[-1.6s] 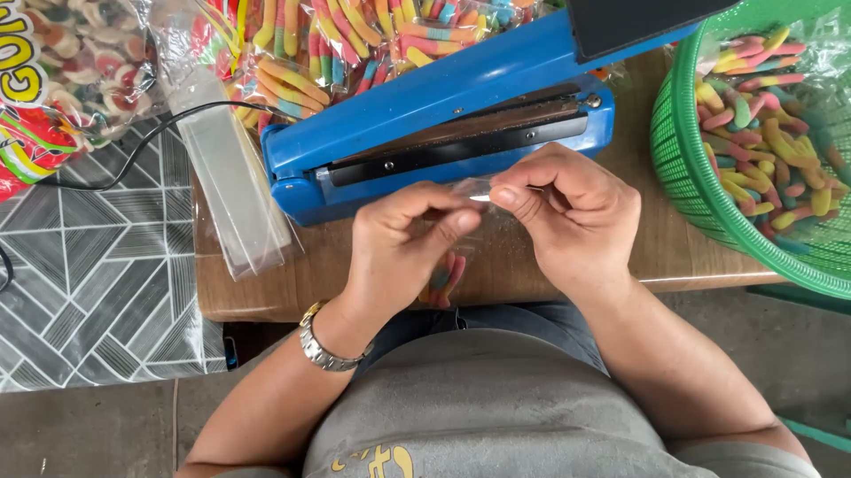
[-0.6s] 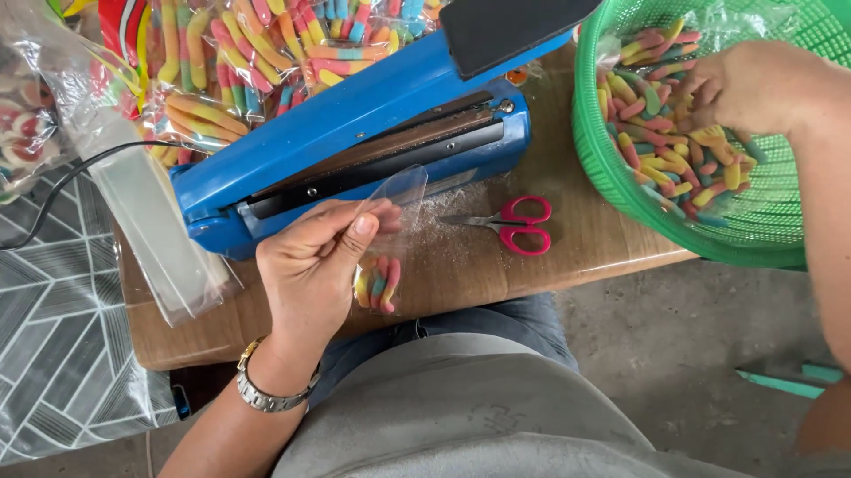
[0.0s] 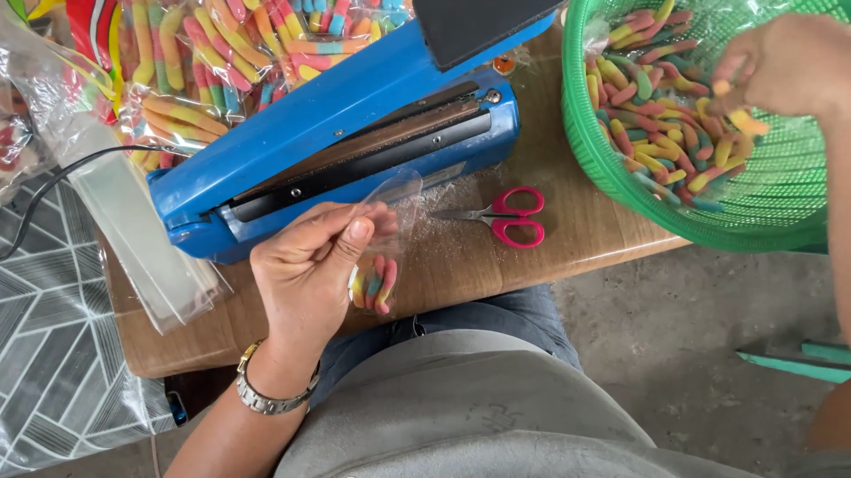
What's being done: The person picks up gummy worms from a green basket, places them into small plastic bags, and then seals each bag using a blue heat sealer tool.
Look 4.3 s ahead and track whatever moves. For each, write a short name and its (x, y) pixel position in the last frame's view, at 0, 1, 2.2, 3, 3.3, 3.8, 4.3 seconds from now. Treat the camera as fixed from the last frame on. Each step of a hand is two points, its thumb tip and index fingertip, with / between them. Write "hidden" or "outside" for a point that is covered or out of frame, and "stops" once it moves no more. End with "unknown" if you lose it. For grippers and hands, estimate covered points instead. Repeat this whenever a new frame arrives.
clear plastic bag with gummy worms: (388, 239) (385, 240) (389, 242) (390, 244) (391, 245) (415, 256) (429, 258)
bunch of yellow, orange and pink gummy worms: (738, 113) (714, 102) (707, 102) (670, 77) (723, 67) (614, 159) (495, 190)
left hand: (369, 228)/(381, 215) (366, 224)/(375, 208) (373, 226)/(379, 211) (376, 228)/(381, 210) (376, 232)/(384, 213) (404, 234)/(419, 226) (420, 249)/(440, 229)
right hand: (703, 112)/(722, 86) (697, 95)/(688, 73) (706, 113)/(695, 84) (689, 100)/(664, 65) (727, 56)/(738, 41) (643, 159)/(714, 141) (532, 199)/(575, 194)

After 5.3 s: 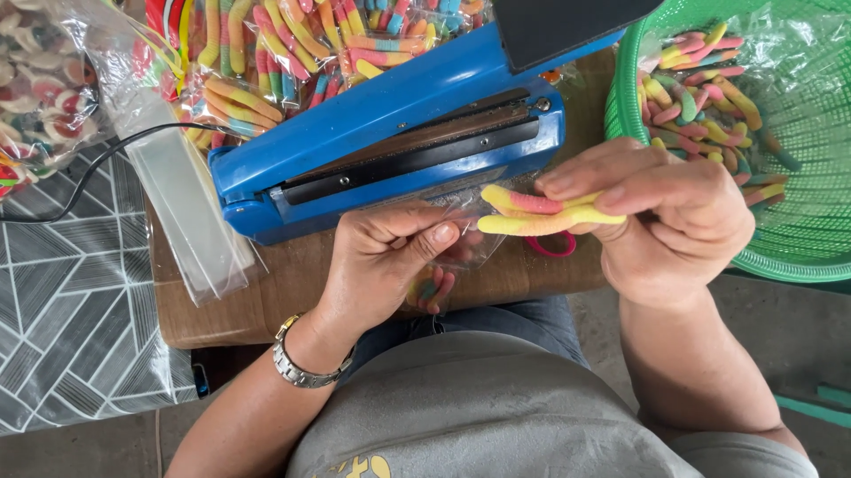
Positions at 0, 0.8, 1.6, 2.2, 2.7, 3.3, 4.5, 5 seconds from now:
clear plastic bag with gummy worms: (468, 246) (458, 236) (458, 252) (462, 254) (452, 256) (459, 245) (457, 278) (440, 254)
bunch of yellow, orange and pink gummy worms: (545, 212) (539, 174) (476, 200) (481, 198) (472, 200) (471, 216) (461, 266) (441, 242)
left hand: (452, 234)/(470, 215) (451, 223)/(463, 199) (474, 226)/(464, 195) (484, 218)/(466, 180) (473, 208)/(456, 140) (489, 250)/(481, 173) (462, 254)/(461, 254) (471, 285)/(469, 275)
right hand: (598, 212)/(610, 204) (563, 169)/(573, 136) (490, 185)/(481, 164) (516, 163)/(512, 136) (472, 205)/(468, 158) (485, 177)/(502, 200) (472, 220)/(487, 224) (457, 188)/(489, 171)

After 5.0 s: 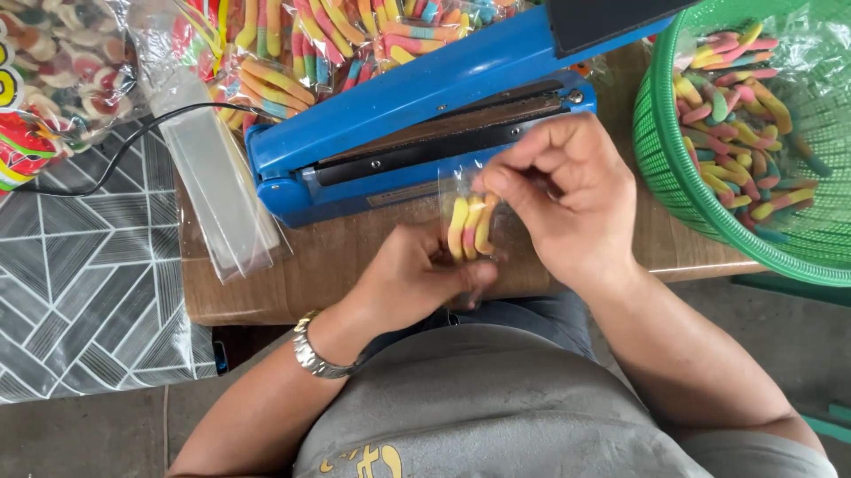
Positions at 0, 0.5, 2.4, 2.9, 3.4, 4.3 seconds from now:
clear plastic bag with gummy worms: (468, 239) (452, 209) (463, 218) stops
bunch of yellow, orange and pink gummy worms: (469, 227) (447, 184) (456, 178) stops
blue heat sealer: (431, 108) (431, 108) hidden hidden (429, 142) (429, 148)
left hand: (496, 272)/(493, 263) (466, 205)/(472, 221) (477, 223)/(487, 203) (474, 223)/(486, 209) (478, 226)/(487, 233) (481, 229)/(488, 235)
right hand: (491, 173)/(525, 157) (457, 242)/(438, 141) unknown

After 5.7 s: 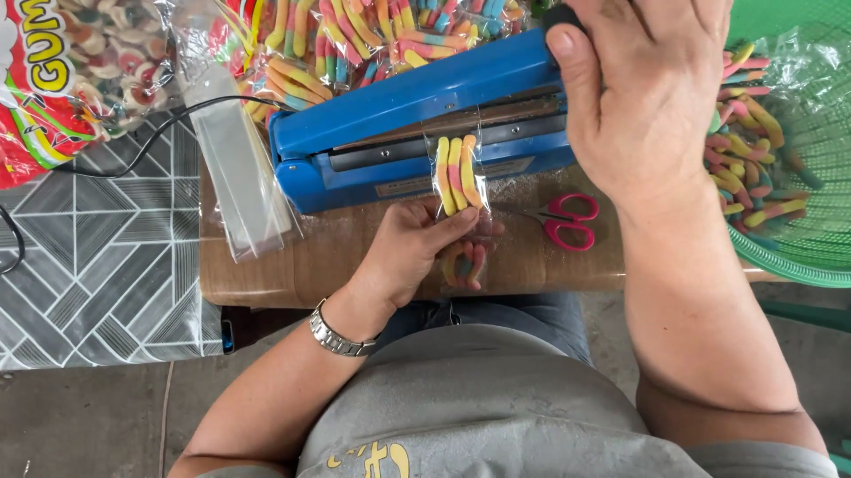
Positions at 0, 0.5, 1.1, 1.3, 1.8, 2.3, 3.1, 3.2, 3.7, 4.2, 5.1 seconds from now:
clear plastic bag with gummy worms: (463, 210) (460, 207) (449, 192) (444, 187) (449, 197) (459, 205) (481, 230) (483, 230) (492, 226) (482, 220) (462, 198)
bunch of yellow, orange and pink gummy worms: (457, 173) (456, 171) (447, 171) (442, 170) (448, 169) (457, 172) (484, 206) (487, 201) (511, 188) (494, 194) (473, 160)
pink-handled scissors: (551, 218) (551, 218) (551, 218) (551, 218) (551, 218) (551, 218) (551, 218) (551, 218) (551, 218) (551, 218) (566, 267)
left hand: (475, 214)/(489, 221) (472, 210)/(484, 222) (468, 220)/(466, 237) (465, 214)/(460, 233) (469, 211)/(466, 232) (472, 211)/(483, 211) (491, 258)/(498, 253) (482, 263)/(501, 245) (486, 263)/(498, 255) (469, 262)/(490, 228) (456, 247)/(475, 193)
right hand: (566, 34)/outside (488, 200)/(485, 106) (425, 214)/(418, 119) (423, 204)/(401, 122) (449, 182)/(418, 123) (478, 104)/(487, 118) (495, 191)/(520, 133) (496, 187)/(525, 131) (527, 172)/(560, 122) (561, 171)/(574, 165) (573, 326)/(559, 256)

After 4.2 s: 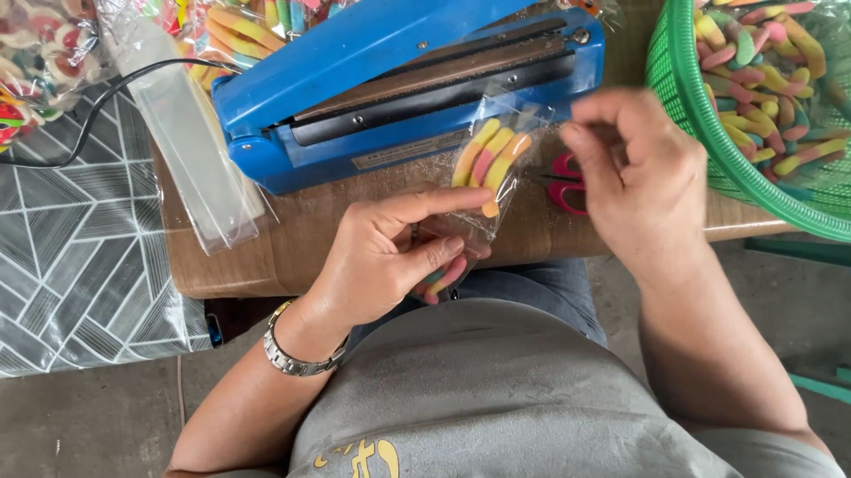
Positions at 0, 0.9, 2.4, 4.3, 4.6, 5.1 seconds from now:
clear plastic bag with gummy worms: (476, 193) (451, 168) (498, 201) hidden hidden hidden
bunch of yellow, orange and pink gummy worms: (489, 161) (462, 120) (523, 160) hidden hidden hidden
pink-handled scissors: (561, 181) (581, 245) (524, 252) (571, 170) stops
left hand: (464, 243)/(486, 203) (448, 225)/(466, 161) (490, 259)/(522, 201) (53, 126)/outside (54, 147)/(4, 128) (245, 230)/(232, 192)
right hand: (568, 124)/(584, 117) (583, 301)/(566, 223) (529, 304)/(517, 248) unknown

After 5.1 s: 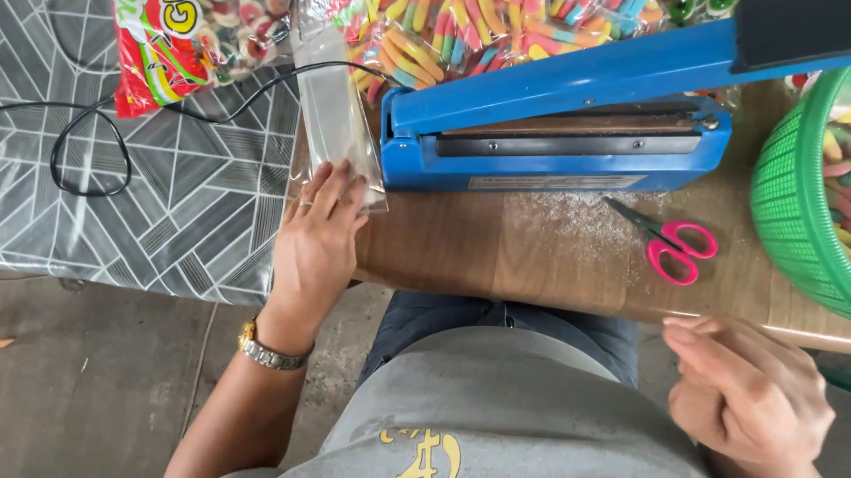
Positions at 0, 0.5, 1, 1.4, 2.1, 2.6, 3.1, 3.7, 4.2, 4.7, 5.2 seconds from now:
empty clear plastic bag: (339, 133) (335, 135) (334, 149) (334, 151) (326, 152) (271, 329) (554, 284) (578, 298) (603, 266) (615, 287) (607, 288)
left hand: (361, 216)/(363, 182) (350, 195)/(346, 199) (315, 169)/(317, 169) (247, 102)/(232, 110) (274, 160)/(272, 163) (250, 305)/(249, 301) (587, 302)/(574, 229) (601, 277)/(585, 283) (609, 252)/(602, 269) (615, 276)/(634, 265) (608, 279)/(625, 270)
right hand: (720, 342)/(685, 335) (665, 314)/(634, 309) (626, 313)/(603, 305) (621, 319)/(596, 307) (374, 307)/(352, 224) (351, 264)/(328, 207) (550, 270)/(561, 282) (643, 277)/(649, 284) (767, 266)/(779, 252) outside outside

